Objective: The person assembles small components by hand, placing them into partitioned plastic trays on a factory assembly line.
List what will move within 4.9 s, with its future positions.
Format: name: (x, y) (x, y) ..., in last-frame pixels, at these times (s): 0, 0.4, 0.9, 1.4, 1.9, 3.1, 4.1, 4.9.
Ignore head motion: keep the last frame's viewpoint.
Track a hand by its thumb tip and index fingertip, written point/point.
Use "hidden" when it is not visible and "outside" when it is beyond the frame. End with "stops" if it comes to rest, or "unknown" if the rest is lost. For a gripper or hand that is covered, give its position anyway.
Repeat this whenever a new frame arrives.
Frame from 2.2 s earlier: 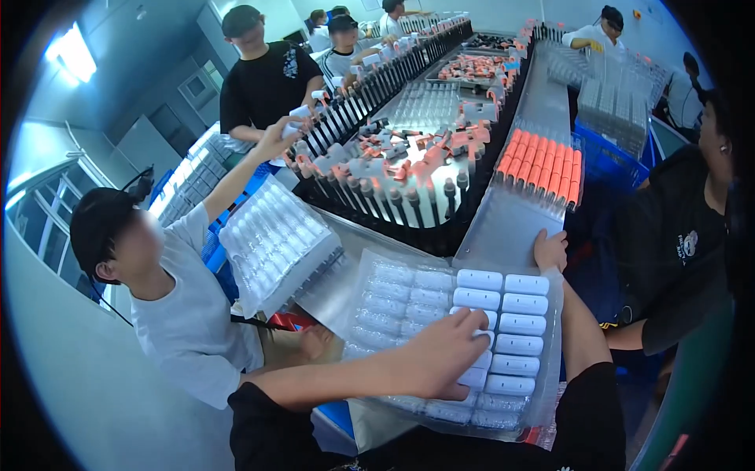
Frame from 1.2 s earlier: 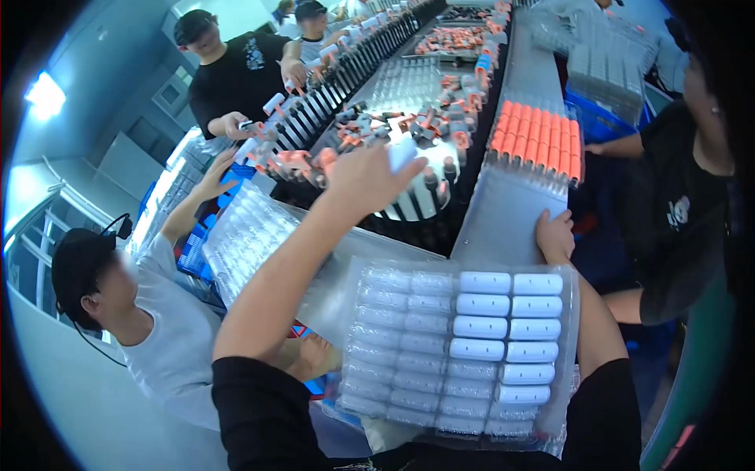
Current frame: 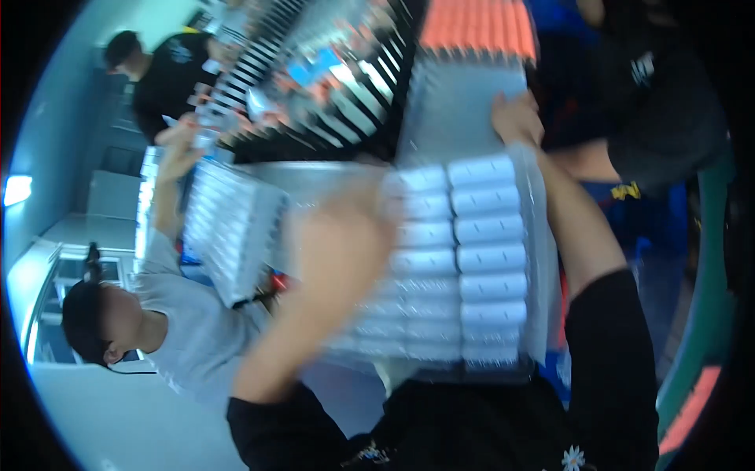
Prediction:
pair of white plastic shells: (492, 300) (500, 301) (412, 126) (329, 60) (261, 109) hidden hidden hidden
pair of white plastic shells: (422, 247) (422, 247) (422, 247) (422, 247) (422, 247) (422, 247) (439, 251) (284, 103)
left hand: (390, 210)/(380, 198) (492, 328)/(492, 277) (420, 168)/(380, 105) (308, 69)/(291, 71) (272, 115)/(247, 113) (301, 109)/(296, 105) (417, 263)/(423, 211) (306, 120)/(275, 122)

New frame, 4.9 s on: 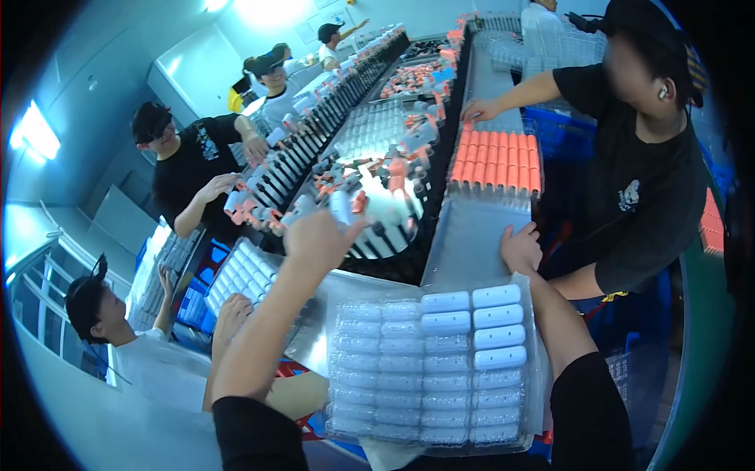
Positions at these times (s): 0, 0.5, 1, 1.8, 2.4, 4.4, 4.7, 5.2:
pair of white plastic shells: (342, 207) (389, 165) hidden hidden hidden hidden hidden hidden
pair of white plastic shells: (500, 347) (500, 347) (500, 347) (511, 336) (381, 162) (394, 176) hidden hidden
left hand: (359, 227)/(329, 220) (380, 182)/(384, 166) (413, 262)/(401, 246) (499, 354)/(495, 313) (387, 167)/(352, 162) (401, 188)/(393, 171) (341, 212)/(334, 211) (430, 315)/(430, 294)

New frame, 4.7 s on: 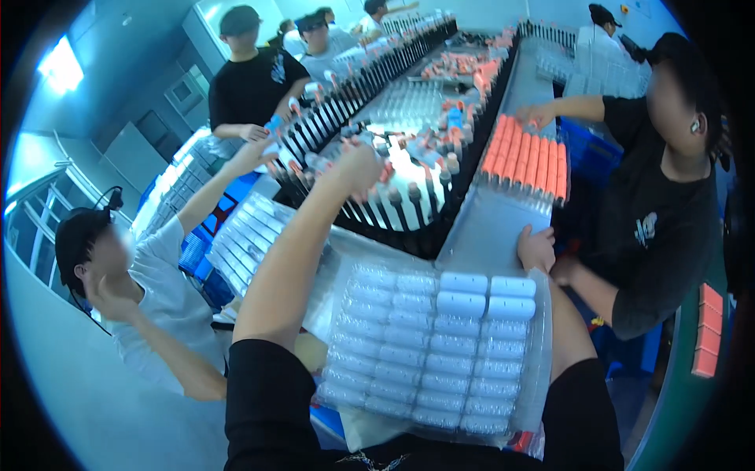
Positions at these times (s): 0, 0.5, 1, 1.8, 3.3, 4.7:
pair of white plastic shells: (462, 293) (462, 293) (482, 277) (450, 111) hidden hidden
left hand: (381, 170)/(373, 169) (454, 288)/(458, 267) (462, 294)/(485, 248) (446, 122)/(440, 100) (433, 159)/(425, 151) (462, 110)/(450, 123)

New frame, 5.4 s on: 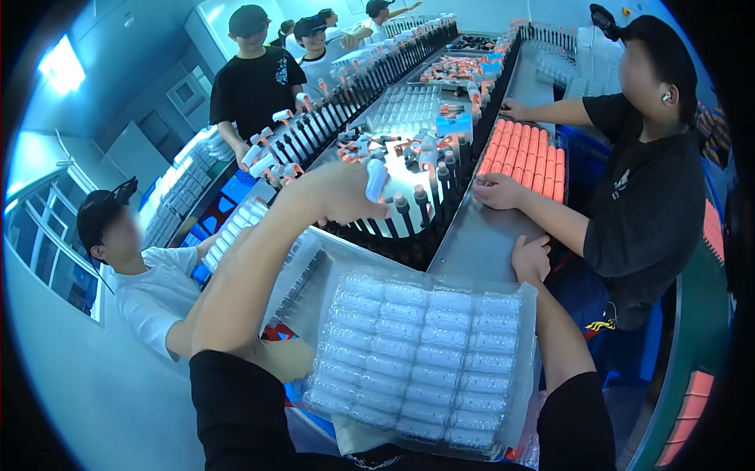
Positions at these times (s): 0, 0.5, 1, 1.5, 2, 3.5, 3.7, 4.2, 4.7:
clear plastic partitioned tray: (419, 359) (419, 359) (419, 359) (414, 362) (433, 356) (555, 450) (559, 444) (560, 446) (570, 450)
white foam sheet: hidden hidden hidden hidden (491, 284) outside outside (606, 440) (605, 440)
pair of white plastic shells: (376, 179) (454, 165) hidden hidden hidden hidden hidden hidden hidden
left hand: (395, 210)/(354, 213) (454, 163)/(434, 149) (393, 206)/(370, 197) (414, 445)/(413, 410) (392, 427)/(393, 416) (514, 462)/(517, 463) (524, 456)/(528, 456) (526, 455)/(533, 454) (527, 464)/(536, 464)
right hand: (525, 237)/(547, 241) (526, 240)/(550, 242) (531, 241)/(541, 250) (533, 361)/(532, 350) (532, 337)/(526, 337) outside outside (577, 464)/(597, 449) (610, 442)/(606, 437)

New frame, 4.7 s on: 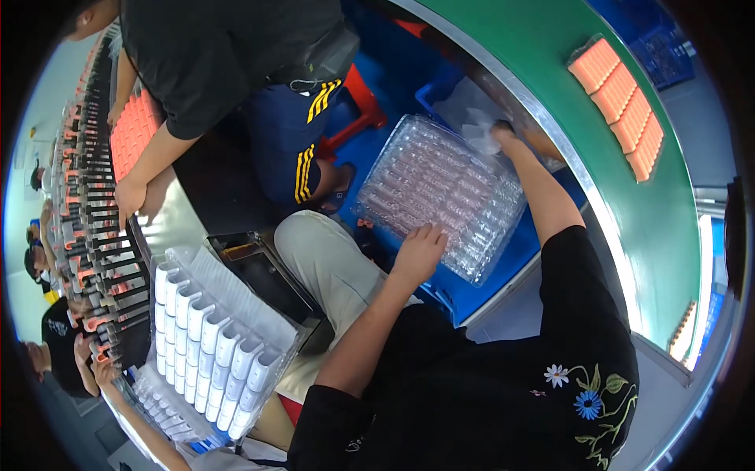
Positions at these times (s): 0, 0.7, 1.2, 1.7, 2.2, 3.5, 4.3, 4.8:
clear plastic partitioned tray: (440, 197) (425, 195) (439, 186) (388, 246) stops
white foam sheet: (481, 133) (464, 138) hidden hidden hidden hidden hidden hidden
pair of white plastic shells: hidden hidden hidden (262, 365) (267, 350) (93, 303) (89, 261) (91, 342)
left hand: (430, 252)/(436, 240) (425, 240)/(428, 230) (437, 233)/(435, 225) (403, 330)/(400, 314) (248, 390)/(224, 385) (85, 344)/(63, 338) (84, 282)/(73, 283) (84, 352)/(82, 363)
right hand: (488, 128)/(480, 130) (486, 134)/(493, 130) (474, 134)/(477, 123) (367, 265)/(364, 244) (349, 304)/(337, 276) (186, 194)/(200, 170) (177, 219)/(176, 179) (171, 215)/(175, 176)

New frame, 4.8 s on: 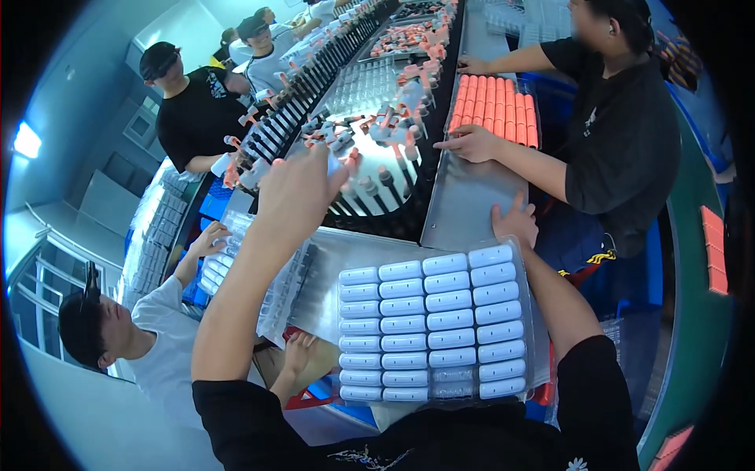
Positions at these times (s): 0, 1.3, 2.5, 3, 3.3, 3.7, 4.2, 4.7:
pair of white plastic shells: (405, 386) (405, 386) (391, 389) (388, 127) (396, 124) (404, 120) (415, 116) (392, 112)
left hand: (354, 173)/(322, 166) (374, 275)/(361, 256) (406, 395)/(406, 358) (403, 139)/(368, 114) (384, 131)/(349, 125) (350, 167)/(328, 161) (420, 133)/(388, 141) (405, 117)/(378, 115)
right hand: (497, 207)/(524, 192) (516, 315)/(517, 307) unknown

